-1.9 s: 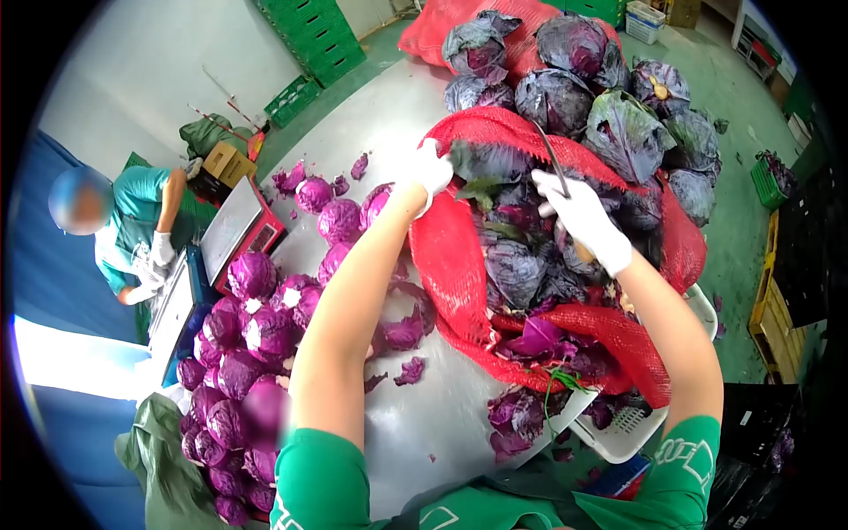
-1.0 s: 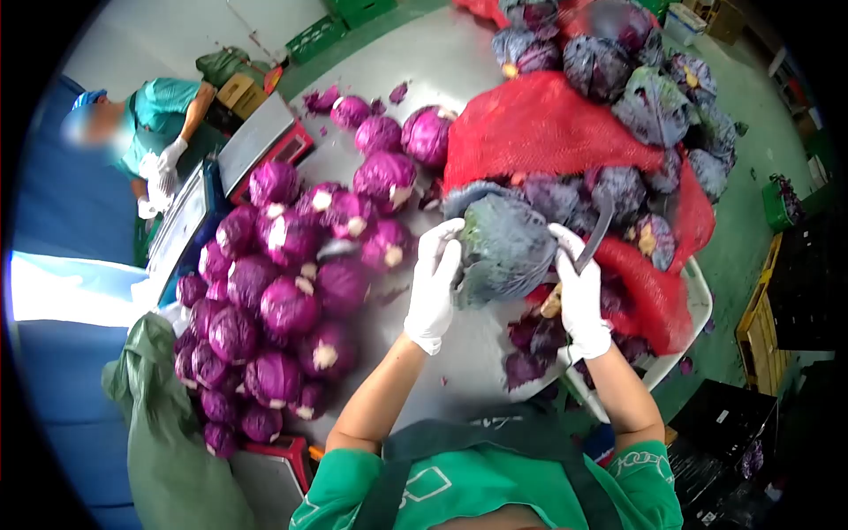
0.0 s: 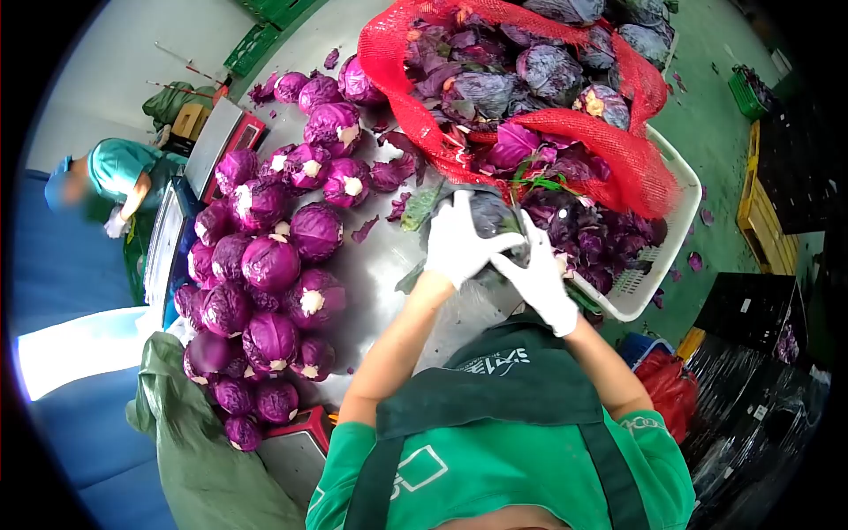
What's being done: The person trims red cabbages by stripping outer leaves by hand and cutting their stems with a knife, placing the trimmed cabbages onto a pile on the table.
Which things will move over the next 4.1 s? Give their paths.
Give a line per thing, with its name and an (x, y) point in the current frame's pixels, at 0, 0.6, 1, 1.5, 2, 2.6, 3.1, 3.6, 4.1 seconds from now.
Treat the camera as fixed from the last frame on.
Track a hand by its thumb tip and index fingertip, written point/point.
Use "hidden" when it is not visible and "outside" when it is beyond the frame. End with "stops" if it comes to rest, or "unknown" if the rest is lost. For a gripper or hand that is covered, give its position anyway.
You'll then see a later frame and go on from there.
red cabbage: (477, 225) (448, 242) (445, 243) (440, 237) (433, 247) (457, 247) (459, 245) (461, 243) (450, 260)
knife: (518, 217) (502, 174) (493, 204) (480, 246) (476, 248) hidden hidden hidden hidden
large blue-green outer cabbage leaves: hidden (512, 218) (528, 189) (528, 189) (517, 205) (555, 179) (628, 205) hidden hidden
left hand: (512, 239)/(466, 192) (449, 251)/(426, 212) (461, 249)/(420, 211) (447, 249)/(427, 215) (439, 277)/(410, 225) (454, 259)/(431, 219) (464, 247)/(424, 213) (467, 244)/(437, 215) (453, 275)/(417, 245)
right hand: (493, 258)/(526, 211) (504, 196)/(518, 175) (513, 241)/(511, 208) (489, 267)/(491, 256) (472, 254)/(480, 244) (577, 225)/(588, 203) (551, 250)/(547, 237) (492, 242)/(490, 214) (470, 239)/(484, 195)

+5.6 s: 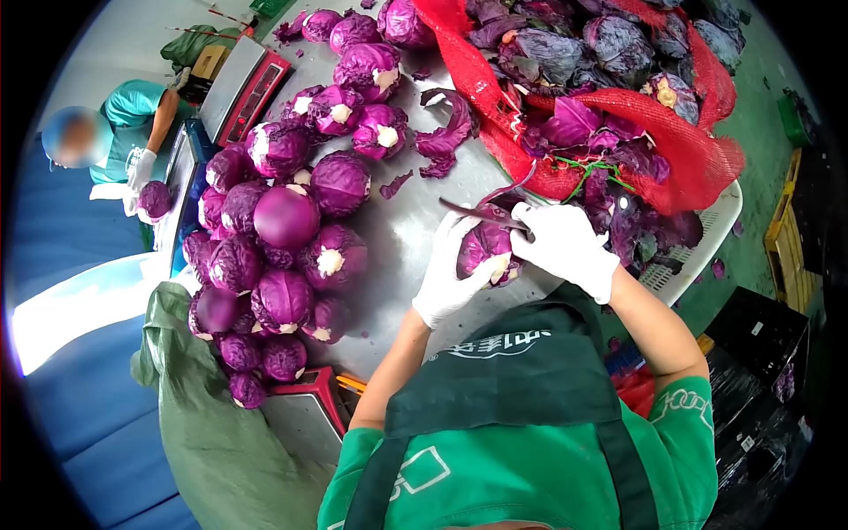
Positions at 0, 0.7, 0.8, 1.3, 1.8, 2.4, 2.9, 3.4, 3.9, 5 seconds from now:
red cabbage: (488, 249) (471, 244) (471, 245) (471, 245) (472, 245) (464, 245) (472, 249) (462, 253) stops
knife: (482, 215) (466, 232) (466, 230) hidden hidden hidden (506, 188) (462, 236) hidden (455, 238)
left hand: (495, 265)/(473, 217) (478, 254)/(440, 219) (477, 252)/(441, 219) (473, 255)/(439, 221) (477, 254)/(452, 212) (473, 260)/(435, 223) (483, 265)/(463, 222) (493, 282)/(431, 223) (485, 290)/(435, 231) (484, 278)/(429, 228)
right hand: (516, 237)/(525, 225) (498, 257)/(494, 213) (500, 251)/(493, 213) (528, 196)/(526, 169) (504, 227)/(488, 195) (499, 218)/(503, 187) (510, 227)/(521, 222) (490, 254)/(482, 218) (469, 229)/(472, 194) (485, 259)/(478, 225)

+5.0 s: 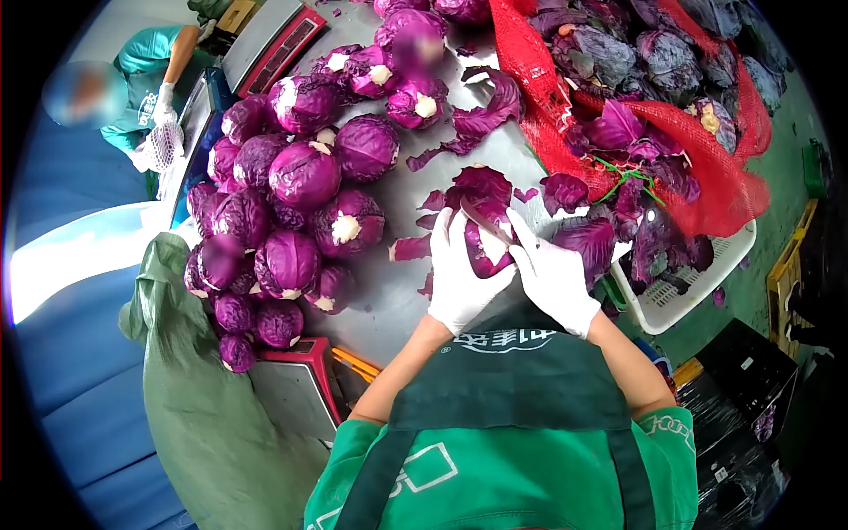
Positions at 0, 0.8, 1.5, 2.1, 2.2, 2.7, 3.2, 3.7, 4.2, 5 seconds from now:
red cabbage: (486, 244) (490, 248) (478, 244) (482, 244) (480, 244) (470, 256) (483, 251) (476, 257) stops
knife: (485, 223) (479, 217) (490, 228) (504, 208) (498, 213) (462, 199) (474, 232) (497, 205) (518, 180) (478, 211)
left hand: (509, 268)/(461, 208) (505, 281)/(465, 204) (501, 279)/(454, 210) (504, 277)/(450, 214) (503, 277)/(448, 213) (487, 291)/(441, 230) (507, 282)/(469, 225) (498, 288)/(454, 239) (490, 288)/(434, 234) (492, 288)/(434, 228)
right hand: (513, 249)/(511, 212) (503, 241)/(501, 205) (514, 254)/(517, 216) (526, 242)/(523, 209) (515, 238)/(515, 205) (487, 240)/(488, 199) (512, 242)/(506, 216) (504, 223)/(523, 217) (532, 203)/(533, 184) (498, 241)/(496, 217)

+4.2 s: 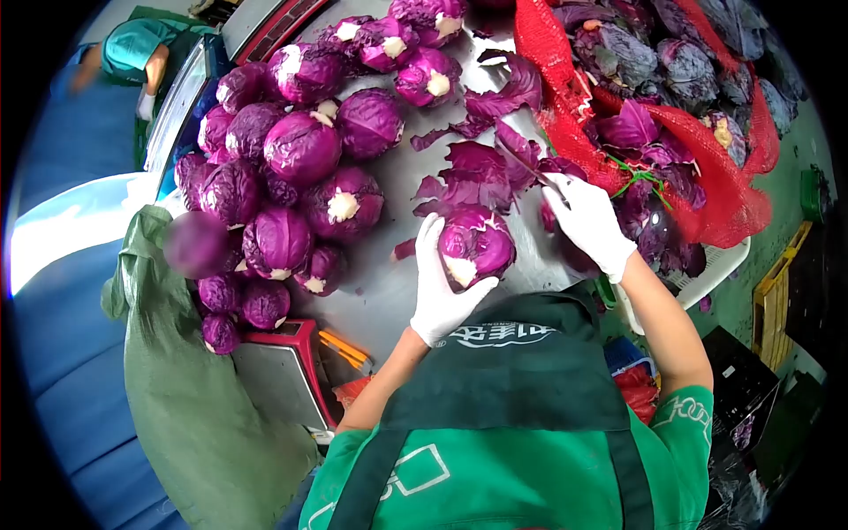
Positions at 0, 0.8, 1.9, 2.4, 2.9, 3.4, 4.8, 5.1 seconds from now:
red cabbage: (476, 245) (477, 244) (465, 255) (464, 233) (508, 213) (519, 209) (479, 233) (475, 233)
knife: (530, 170) (487, 198) (495, 226) (516, 155) (574, 124) (518, 206) (551, 159) (538, 171)
left hand: (493, 279)/(439, 219) (496, 279)/(440, 212) (485, 289)/(428, 237) (483, 265)/(428, 203) (521, 252)/(481, 179) (535, 243)/(493, 170) (493, 250)/(443, 207) (476, 242)/(434, 200)
right hand: (543, 195)/(545, 176) (507, 231)/(505, 205) (488, 246)/(498, 217) (522, 214)/(537, 163) (576, 165)/(582, 151) (540, 235)/(552, 191) (552, 190)/(559, 187) (563, 203)/(566, 168)

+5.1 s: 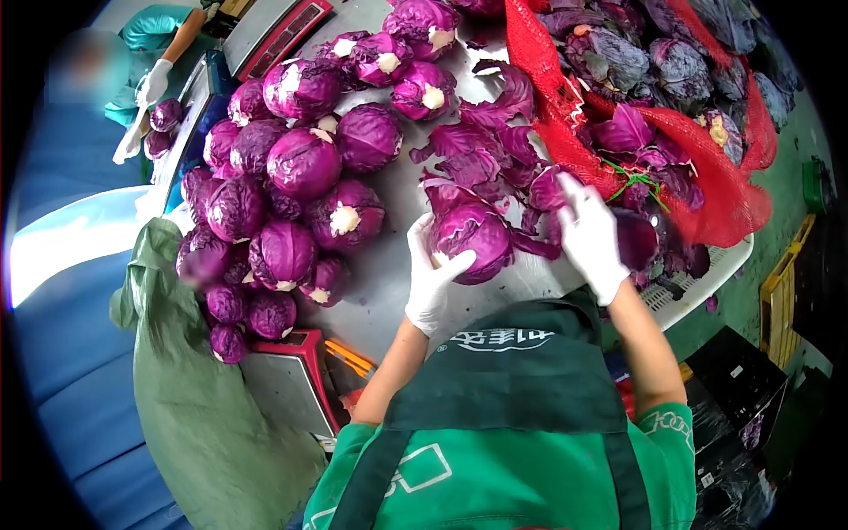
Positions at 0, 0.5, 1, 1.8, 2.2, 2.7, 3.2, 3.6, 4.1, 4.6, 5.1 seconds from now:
red cabbage: (472, 242) (496, 235) (501, 228) (510, 223) (515, 224) (504, 234) (476, 236) (466, 234) (459, 236) (484, 236) (492, 234)
knife: (532, 180) (504, 207) (504, 205) (519, 199) (514, 193) (500, 194) (486, 194) (485, 201) (484, 211) (489, 211) (494, 211)
left hand: (472, 252)/(432, 211) (506, 264)/(476, 196) (510, 257)/(485, 189) (527, 251)/(499, 185) (531, 248)/(497, 186) (507, 260)/(487, 197) (480, 256)/(448, 202) (466, 255)/(439, 204) (470, 243)/(435, 204) (500, 271)/(458, 200) (511, 254)/(467, 201)
right hand: (559, 210)/(561, 176) (515, 239)/(516, 206) (529, 240)/(527, 212) (545, 224)/(546, 213) (551, 220)/(555, 212) (535, 198)/(538, 187) (501, 241)/(511, 204) (548, 189)/(560, 188) (493, 230)/(501, 208) (506, 208)/(509, 172) (522, 224)/(522, 219)

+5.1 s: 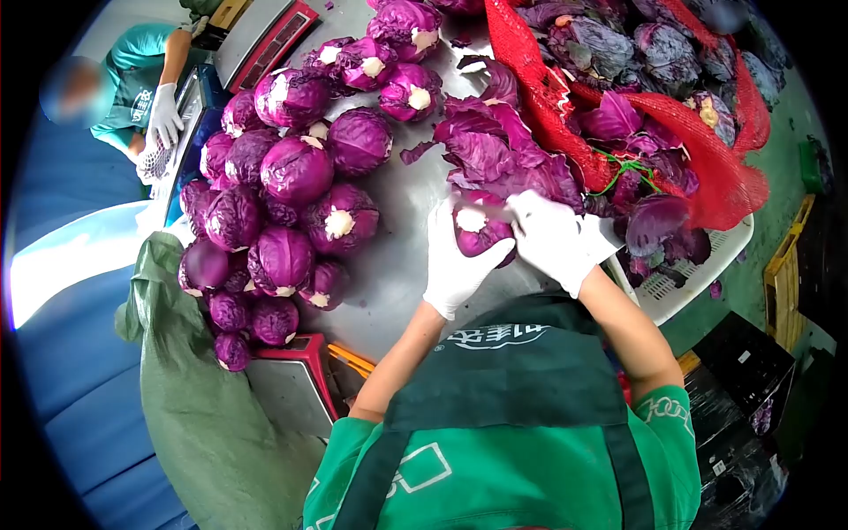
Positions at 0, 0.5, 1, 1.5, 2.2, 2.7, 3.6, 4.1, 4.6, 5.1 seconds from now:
red cabbage: (484, 229) (495, 231) (493, 227) (492, 252) (494, 244) (488, 255) (454, 265) (456, 267) (451, 254) (442, 261)
knife: (485, 207) (508, 208) (488, 214) hidden hidden hidden hidden hidden hidden hidden
left hand: (504, 249)/(457, 198) (519, 262)/(468, 198) (522, 262)/(474, 195) (503, 291)/(476, 218) (505, 283)/(470, 204) (487, 292)/(468, 217) (470, 292)/(441, 231) (431, 252)/(440, 227) (449, 268)/(437, 207) (384, 242)/(435, 218)
right hand: (514, 217)/(514, 212) (534, 238)/(532, 197) (518, 240)/(513, 197) (550, 157)/(542, 143) (563, 240)/(561, 229) (526, 170)/(530, 169) (533, 181)/(541, 176) (521, 214)/(527, 210) (480, 255)/(479, 210) (554, 151)/(570, 153)

